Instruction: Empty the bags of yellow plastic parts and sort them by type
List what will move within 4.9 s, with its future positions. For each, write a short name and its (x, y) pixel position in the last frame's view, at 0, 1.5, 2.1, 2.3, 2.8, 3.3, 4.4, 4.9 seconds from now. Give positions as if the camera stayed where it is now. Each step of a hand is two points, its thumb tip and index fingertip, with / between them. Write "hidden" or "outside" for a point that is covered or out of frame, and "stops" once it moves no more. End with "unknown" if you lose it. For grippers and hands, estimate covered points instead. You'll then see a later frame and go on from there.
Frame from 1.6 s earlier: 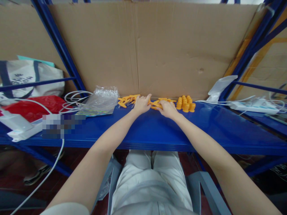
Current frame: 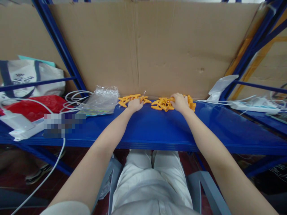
yellow T-shaped plunger: hidden hidden hidden hidden hidden (159, 104) (153, 98) (152, 100)
left hand: (143, 101)/(140, 101) (142, 99)/(142, 101) (142, 102)/(140, 96) (141, 104)/(138, 99) (141, 104)/(144, 101) (143, 105)/(144, 101) (150, 99)/(154, 95) (150, 100)/(155, 97)
right hand: (172, 101)/(170, 98) (162, 106)/(161, 99) (159, 115)/(156, 112) (159, 115)/(156, 112) (160, 111)/(157, 106) (164, 109)/(163, 107) (162, 102)/(160, 98) (159, 105)/(159, 102)

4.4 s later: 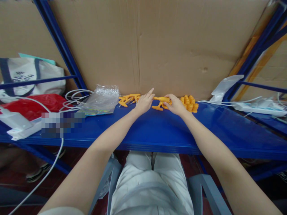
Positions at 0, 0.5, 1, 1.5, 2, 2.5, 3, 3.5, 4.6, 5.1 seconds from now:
yellow plastic cone sleeve: (166, 100) (165, 104) (164, 105) (166, 103) (166, 104) (166, 104) (165, 106) (173, 104) (188, 109) (188, 108)
yellow T-shaped plunger: (154, 98) (153, 100) (153, 101) (153, 102) (153, 102) (153, 104) (153, 105) (151, 102) stops
left hand: (151, 99)/(155, 95) (151, 100)/(157, 97) (151, 102)/(157, 99) (152, 103)/(155, 101) (152, 103)/(155, 102) (153, 104)/(155, 104) (152, 104)/(155, 103) (149, 103)/(150, 103) stops
right hand: (163, 102)/(162, 98) (160, 105)/(160, 102) (160, 105)/(158, 104) (162, 104)/(160, 102) (161, 105)/(161, 104) (166, 102)/(163, 101) (163, 107)/(162, 105) (168, 104)/(167, 102) (188, 104)/(189, 102) (190, 108)/(188, 106)

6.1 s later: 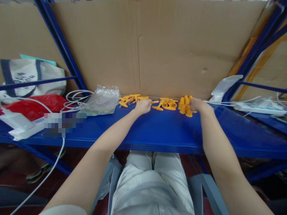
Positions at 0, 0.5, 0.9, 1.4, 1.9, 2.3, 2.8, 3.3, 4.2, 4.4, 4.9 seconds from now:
yellow T-shaped plunger: (152, 103) (151, 103) (155, 101) (154, 103) (159, 99) (164, 99) (166, 98) (158, 101) (142, 96) (143, 96) (147, 98)
left hand: (149, 104)/(150, 103) (148, 104)/(153, 102) (153, 101)/(157, 97) (152, 101)/(157, 96) (152, 103)/(159, 97) (156, 102)/(159, 103) (160, 107)/(161, 107) (157, 106)/(159, 107) (140, 99)/(140, 100) (142, 101)/(141, 102) (144, 103)/(143, 103)
right hand: (190, 109)/(188, 106) (189, 104)/(187, 102) (163, 106)/(161, 101) (155, 106)/(151, 100) (157, 101)/(157, 103) (157, 104)/(158, 105) (159, 105)/(158, 104) unknown

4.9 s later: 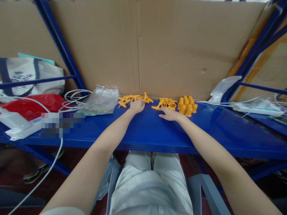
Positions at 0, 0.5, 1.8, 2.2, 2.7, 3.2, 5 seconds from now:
yellow plastic cone sleeve: (161, 102) (161, 102) (160, 103) (160, 104) (166, 93) (169, 95) (168, 100)
yellow T-shaped plunger: (157, 107) (157, 107) (155, 109) (154, 109) (156, 103) (158, 102) (155, 98)
left hand: (143, 103)/(142, 103) (147, 107)/(143, 104) (156, 112)/(158, 110) (156, 112)/(156, 110) (159, 102)/(159, 103) (161, 104)/(161, 104) (150, 106)/(152, 101)
right hand: (159, 115)/(156, 110) (159, 114)/(156, 109) (162, 113)/(160, 111) (162, 114)/(160, 112) (163, 105)/(164, 95) (169, 99)/(168, 89) (167, 103)/(166, 100)

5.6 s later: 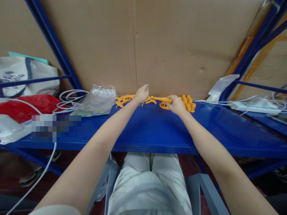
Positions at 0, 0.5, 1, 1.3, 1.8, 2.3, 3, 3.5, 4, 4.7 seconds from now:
yellow plastic cone sleeve: (167, 100) (163, 103) (161, 104) (161, 105) (161, 106) (161, 107) (161, 105) (162, 107) (162, 107) (170, 102)
yellow T-shaped plunger: (153, 98) (151, 104) (150, 103) (150, 104) (151, 106) (151, 107) (151, 107) (151, 106) (151, 107) (150, 105)
left hand: (147, 88)/(149, 86) (152, 106)/(152, 97) (152, 104)/(151, 105) (152, 104)/(151, 105) (153, 106)/(152, 106) (153, 107)/(152, 107) (153, 107)/(152, 107) (153, 107)/(151, 108) (153, 107)/(152, 108) (152, 105)/(149, 106)
right hand: (166, 102)/(165, 100) (164, 104)/(160, 100) (158, 106)/(155, 102) (156, 105)/(155, 104) (156, 107)/(156, 105) (159, 109)/(158, 106) (158, 107)/(155, 104) (157, 106)/(156, 105) (158, 107)/(156, 106) (167, 103)/(165, 100)

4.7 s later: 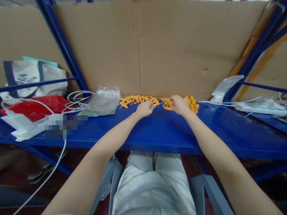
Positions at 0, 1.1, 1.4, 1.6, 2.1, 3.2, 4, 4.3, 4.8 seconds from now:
yellow plastic cone sleeve: (173, 103) (187, 104) (186, 112) (183, 113) (178, 111) (177, 109) (176, 107) (176, 109) (177, 111)
yellow T-shaped plunger: (153, 105) (153, 106) (153, 106) (153, 106) (153, 106) (140, 98) hidden hidden hidden
left hand: (155, 105)/(152, 107) (156, 106)/(153, 109) (156, 106)/(153, 109) (156, 106)/(153, 108) (156, 106)/(153, 109) (141, 99)/(146, 101) (143, 99)/(146, 101) (145, 99)/(146, 100) (147, 102)/(146, 99)
right hand: (170, 103)/(168, 101) (185, 109)/(185, 105) (183, 112)/(184, 109) (181, 112)/(182, 111) (179, 109)/(175, 106) (173, 106)/(170, 105) (172, 107)/(169, 105) (173, 106)/(170, 105) (177, 103)/(175, 102)

